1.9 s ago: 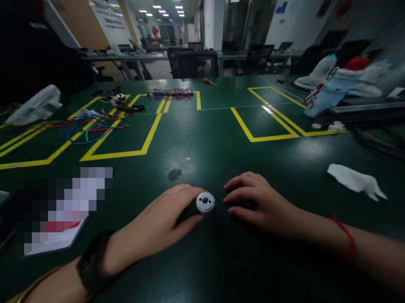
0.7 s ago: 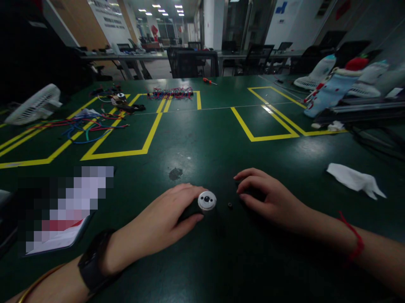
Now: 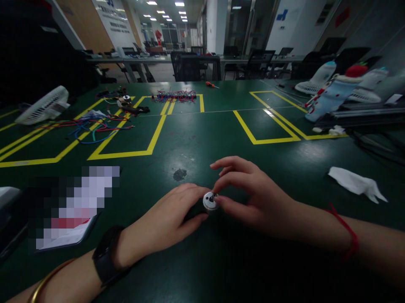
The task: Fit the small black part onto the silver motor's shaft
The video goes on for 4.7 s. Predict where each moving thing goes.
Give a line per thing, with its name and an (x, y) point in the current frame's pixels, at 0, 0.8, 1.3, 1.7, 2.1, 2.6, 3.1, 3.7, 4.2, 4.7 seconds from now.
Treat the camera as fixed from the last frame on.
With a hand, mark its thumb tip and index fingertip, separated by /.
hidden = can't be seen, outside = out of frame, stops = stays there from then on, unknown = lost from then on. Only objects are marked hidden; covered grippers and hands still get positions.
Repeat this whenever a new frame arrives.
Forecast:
small black ring-shaped part: (215, 194) (211, 199) (211, 199) (211, 199) (211, 199) (211, 199) (213, 193) (235, 207) stops
right hand: (220, 201)/(216, 196) (249, 183)/(245, 186) (245, 188)/(242, 192) (246, 187)/(243, 191) (233, 193)/(230, 190) (227, 200)/(220, 196) (219, 197)/(216, 193) (241, 211)/(237, 208) (251, 180)/(246, 178) (249, 181)/(244, 178)

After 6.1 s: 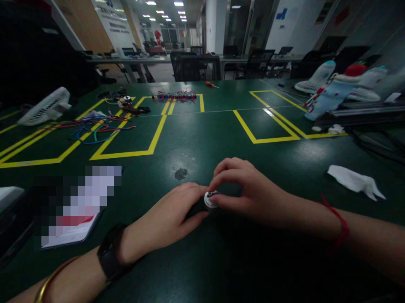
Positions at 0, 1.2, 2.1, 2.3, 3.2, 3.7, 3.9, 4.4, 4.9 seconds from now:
small black ring-shaped part: (210, 194) (212, 197) (212, 197) (212, 197) (212, 197) (214, 192) (232, 193) (235, 205) (237, 204)
left hand: (203, 214)/(213, 197) (203, 214)/(216, 190) (205, 220)/(216, 189) (204, 220)/(215, 191) (205, 219)/(214, 192) (204, 215)/(214, 197) (204, 215)/(216, 196) stops
right hand: (213, 200)/(210, 194) (255, 169)/(252, 174) (254, 169)/(250, 175) (253, 169)/(250, 175) (232, 201)/(223, 194) (219, 194)/(215, 190) (237, 196)/(232, 195) (239, 209)/(234, 205) (260, 165)/(249, 178)

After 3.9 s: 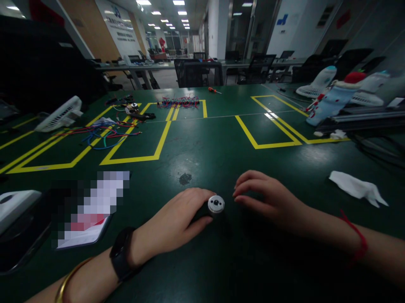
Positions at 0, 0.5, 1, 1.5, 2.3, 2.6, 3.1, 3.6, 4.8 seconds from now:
small black ring-shaped part: (235, 199) (237, 210) (239, 209) (239, 209) (234, 200) (217, 202) stops
right hand: (239, 201)/(234, 200) (242, 214)/(236, 210) (261, 172)/(250, 184) (251, 204)/(242, 202) (238, 205)/(234, 203) (219, 207)/(214, 203) (234, 214)/(217, 205) (238, 200)/(230, 198) (241, 187)/(242, 187)

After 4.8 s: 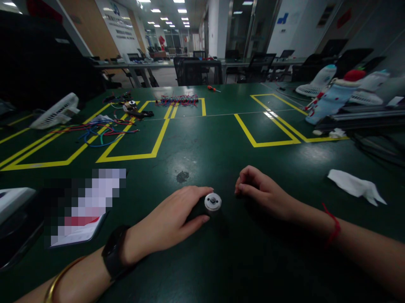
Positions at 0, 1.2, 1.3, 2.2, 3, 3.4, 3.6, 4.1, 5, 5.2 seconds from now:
small black ring-shaped part: (213, 200) (221, 188) (234, 203) (234, 206) (235, 207) (235, 207) (234, 207) (216, 191) (213, 199) (213, 200)
right hand: (239, 185)/(240, 185) (225, 193)/(222, 192) (235, 205)/(232, 205) (239, 210)/(234, 206) (250, 210)/(240, 199) (245, 215)/(240, 208) (240, 215)/(235, 208) (221, 195)/(216, 190) (230, 212)/(212, 200) (231, 203)/(220, 196)

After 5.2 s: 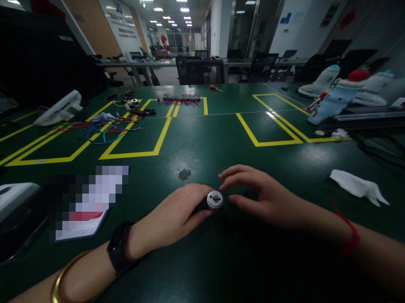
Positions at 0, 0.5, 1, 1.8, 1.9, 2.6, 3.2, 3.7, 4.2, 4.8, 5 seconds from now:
small black ring-shaped part: (215, 198) (215, 198) (215, 198) (214, 197) (216, 192) (233, 206) (234, 206) (234, 206) (234, 206) (229, 195) (220, 188)
right hand: (233, 201)/(223, 194) (245, 199)/(241, 197) (242, 176)/(240, 175) (218, 201)/(215, 198) (221, 196)/(218, 192) (236, 209)/(233, 207) (241, 196)/(234, 196) (253, 202)/(252, 203) (242, 214)/(234, 206) (233, 199)/(229, 195) (224, 192)/(221, 187)

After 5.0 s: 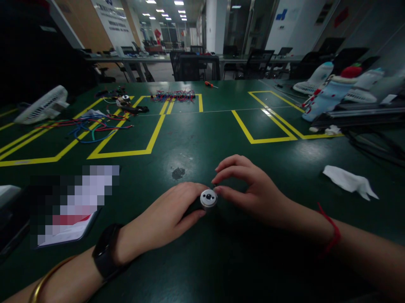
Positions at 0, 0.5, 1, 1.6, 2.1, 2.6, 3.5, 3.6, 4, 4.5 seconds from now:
small black ring-shaped part: (214, 186) (208, 194) (209, 196) (209, 197) (209, 197) (209, 197) (213, 183) (221, 183) (226, 205) (228, 206)
right hand: (217, 191)/(215, 185) (213, 199)/(208, 193) (220, 201)/(210, 197) (234, 176)/(234, 177) (236, 173)/(237, 175) (224, 189)/(221, 190) (219, 187)/(215, 185) (225, 185)/(221, 183) (230, 208)/(226, 207) (233, 203)/(225, 202)

